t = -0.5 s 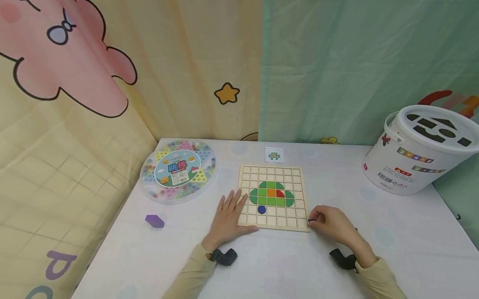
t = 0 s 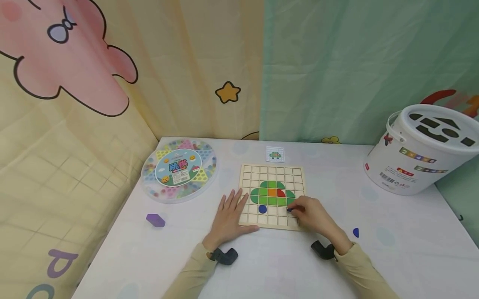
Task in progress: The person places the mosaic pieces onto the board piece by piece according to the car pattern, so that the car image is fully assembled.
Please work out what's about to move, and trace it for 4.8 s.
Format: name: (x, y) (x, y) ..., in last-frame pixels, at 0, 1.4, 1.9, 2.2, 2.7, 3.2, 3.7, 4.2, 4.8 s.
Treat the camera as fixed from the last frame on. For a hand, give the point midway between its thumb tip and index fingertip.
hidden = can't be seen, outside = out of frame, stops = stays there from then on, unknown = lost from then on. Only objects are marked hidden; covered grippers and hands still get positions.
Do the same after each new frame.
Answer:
blue semicircle mosaic piece: (356, 233) (356, 233) (356, 233) (356, 233) (358, 230) (347, 226) (344, 226) (319, 218) (286, 215)
right hand: (289, 212) (280, 212) (304, 211) (338, 216) (352, 230) (346, 229) (346, 231) (320, 221) (287, 218)

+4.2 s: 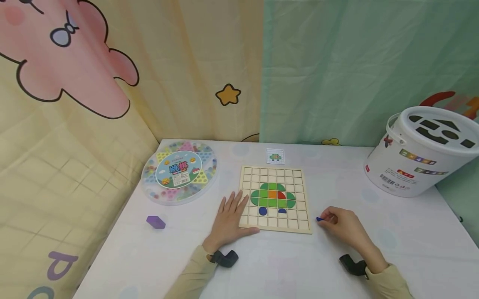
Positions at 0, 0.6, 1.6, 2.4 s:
blue semicircle mosaic piece: (319, 219) (286, 217) (282, 214) (281, 214)
right hand: (320, 223) (287, 220) (282, 217) (282, 218)

